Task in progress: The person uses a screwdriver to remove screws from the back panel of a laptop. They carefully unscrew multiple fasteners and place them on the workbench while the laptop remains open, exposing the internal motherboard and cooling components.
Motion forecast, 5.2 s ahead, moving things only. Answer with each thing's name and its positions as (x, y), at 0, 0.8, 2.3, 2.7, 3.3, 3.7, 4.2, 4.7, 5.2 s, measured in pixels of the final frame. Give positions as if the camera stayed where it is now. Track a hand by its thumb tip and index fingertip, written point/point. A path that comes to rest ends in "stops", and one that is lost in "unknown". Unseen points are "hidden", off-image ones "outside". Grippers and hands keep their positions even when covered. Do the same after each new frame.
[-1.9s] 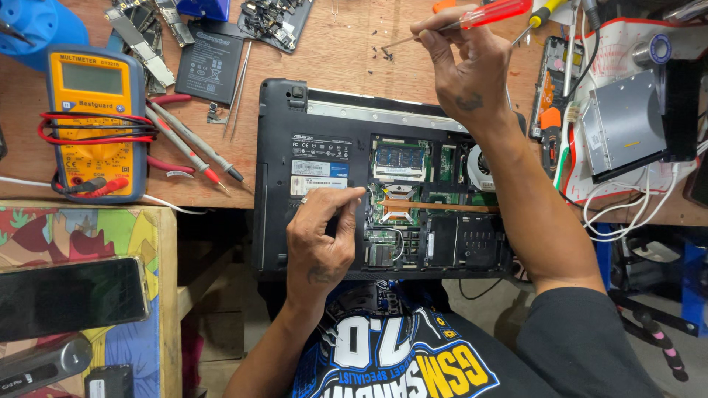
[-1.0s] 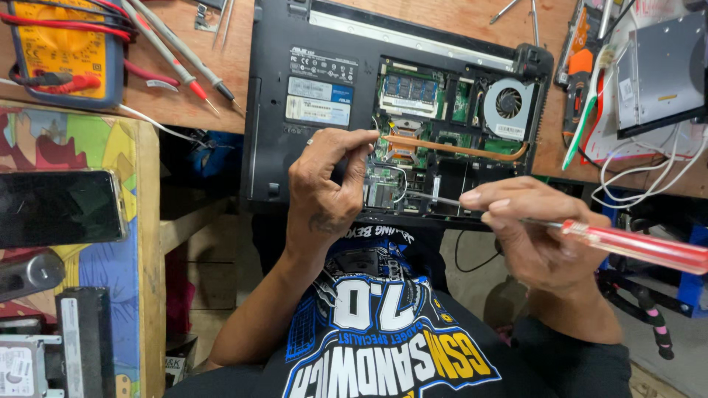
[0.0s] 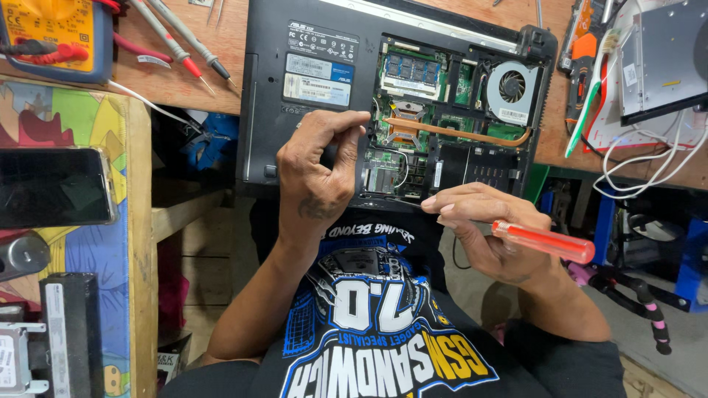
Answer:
red-handled screwdriver: (507, 230) (467, 220) (467, 224) (463, 244) (468, 244) (471, 238) (479, 240) (498, 239) (625, 173)
left hand: (359, 128)/(366, 114) (411, 217)/(413, 198) (350, 171)/(372, 151) (346, 173)/(366, 151) (394, 214)/(414, 205) (344, 186)/(363, 161) (401, 222)/(400, 202) (389, 202)/(397, 190) (347, 137)/(359, 117)
right hand: (443, 219)/(445, 209) (398, 210)/(426, 209) (413, 218)/(408, 206) (409, 227)/(413, 210) (439, 235)/(427, 226) (410, 227)/(441, 219) (420, 226)/(434, 217) (438, 215)/(442, 210) (526, 149)/(541, 140)

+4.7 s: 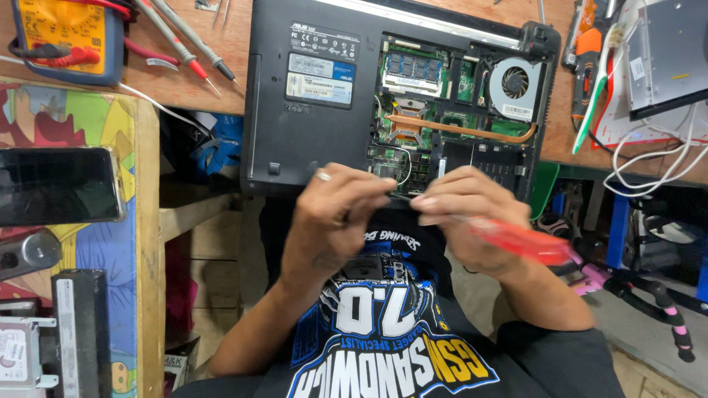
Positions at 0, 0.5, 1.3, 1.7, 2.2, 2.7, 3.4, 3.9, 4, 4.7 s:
red-handled screwdriver: (487, 229) (606, 155) (582, 58) (532, 63) (576, 23) outside outside (516, 46) (488, 122) (416, 194)
left hand: (379, 196)/(386, 183) (336, 133)/(347, 113) (294, 84)/(299, 62) (221, 68)/(233, 47) (239, 85)/(249, 65) (276, 100)/(279, 88) (271, 99)/(276, 88) (248, 120)/(250, 105) (240, 138)/(242, 124) (224, 174)/(226, 160)
right hand: (427, 207)/(430, 202) (509, 137)/(524, 129) (505, 65)/(529, 47) (442, 80)/(469, 60) (500, 15)/(526, 7) outside outside (428, 53)/(444, 34) (402, 118)/(414, 104) (376, 193)/(365, 183)

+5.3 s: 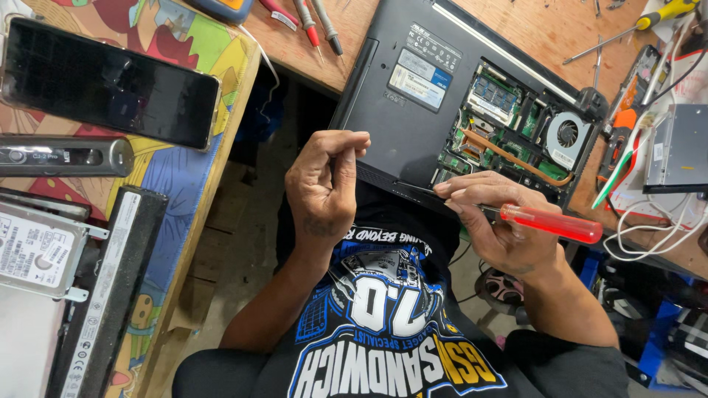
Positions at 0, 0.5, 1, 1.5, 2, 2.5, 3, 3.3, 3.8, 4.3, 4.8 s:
red-handled screwdriver: (511, 213) (506, 215) (501, 214) (477, 211) (442, 224) (418, 223) (435, 220) (442, 203) (325, 199) (360, 145) (449, 177)
left hand: (353, 147)/(365, 138) (354, 144)/(365, 135) (353, 146)/(365, 135) (389, 169)/(400, 156) (398, 187)/(409, 186) (394, 193)/(415, 186) (397, 192)/(419, 184) (402, 188)/(419, 175) (357, 165)/(382, 144) (377, 194)/(403, 138) (453, 194)/(466, 155)
right hand: (456, 206)/(504, 199) (448, 204)/(454, 192) (447, 204)/(448, 197) (417, 202)/(444, 192) (421, 215)/(417, 197) (425, 210)/(410, 197) (433, 226)/(462, 176) (448, 236)/(482, 203) (416, 204)/(442, 181) (406, 183)/(400, 151) (426, 183)/(430, 179)

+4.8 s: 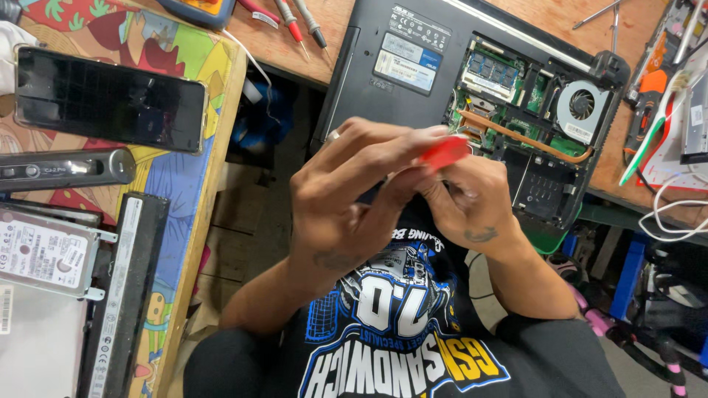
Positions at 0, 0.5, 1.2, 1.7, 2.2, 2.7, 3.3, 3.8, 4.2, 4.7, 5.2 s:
red-handled screwdriver: (431, 158) (459, 151) (464, 187) (438, 191) (438, 199) (426, 201) (453, 184) (444, 181) (469, 179) (461, 179) (470, 183)
left hand: (426, 170)/(429, 129) (446, 152)/(467, 125) (476, 206)/(506, 166) (490, 204)/(458, 181) (452, 206)/(456, 171) (467, 222)/(454, 179) (473, 213)/(459, 170) (450, 205)/(453, 163) (472, 213)/(483, 171) (485, 211)/(471, 171) (495, 226)/(495, 170)
right hand: (416, 169)/(420, 165) (423, 163)/(433, 165) (435, 197)/(429, 172) (398, 201)/(403, 185) (418, 199)/(409, 183) (403, 211)/(412, 189) (421, 188)/(417, 169) (429, 189)/(431, 173) (428, 189)/(429, 174) (431, 192)/(425, 155) (426, 177)/(434, 152)

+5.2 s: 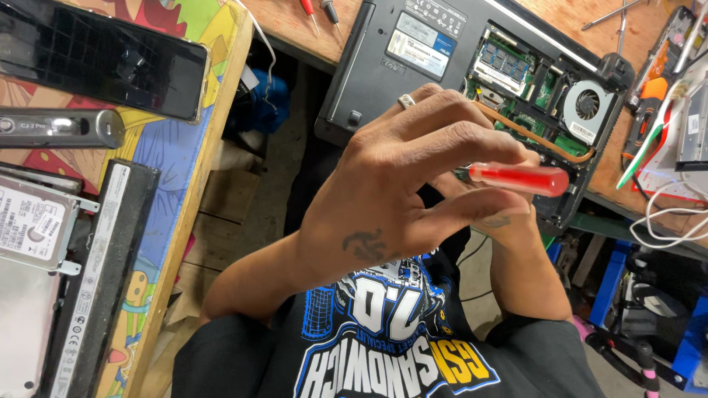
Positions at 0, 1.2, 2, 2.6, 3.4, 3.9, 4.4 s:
red-handled screwdriver: (482, 174) (502, 166) (475, 158) (457, 173) (463, 153) (458, 146) (473, 166)
left hand: (513, 215)/(519, 155) (478, 195)/(537, 141) (523, 177)/(542, 127) (441, 170)/(441, 151) (383, 171)/(387, 166) stops
right hand: (433, 169)/(444, 142) (428, 171)/(425, 145) (417, 164)/(428, 134) (463, 170)/(489, 161) (471, 149)/(481, 152) (459, 150)/(495, 115) (485, 150)/(513, 121)

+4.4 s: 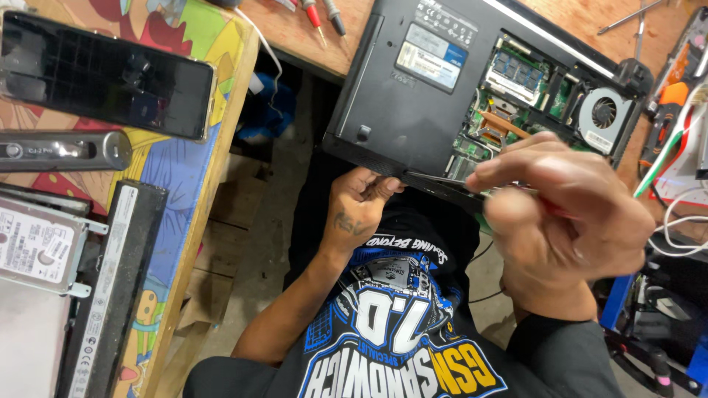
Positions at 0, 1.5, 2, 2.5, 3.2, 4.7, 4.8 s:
red-handled screwdriver: (498, 191) (493, 176) (481, 170) (464, 178) (480, 180) outside outside
left hand: (399, 180)/(401, 176) (401, 177)/(405, 177) (400, 176)/(402, 175) (400, 178)/(400, 181) (397, 177)/(396, 183) (415, 209)/(415, 205) (440, 194)/(440, 182)
right hand: (511, 174)/(543, 146) (524, 204)/(520, 169) (506, 195)/(505, 162) (518, 211)/(488, 171) (479, 199)/(505, 165) outside outside

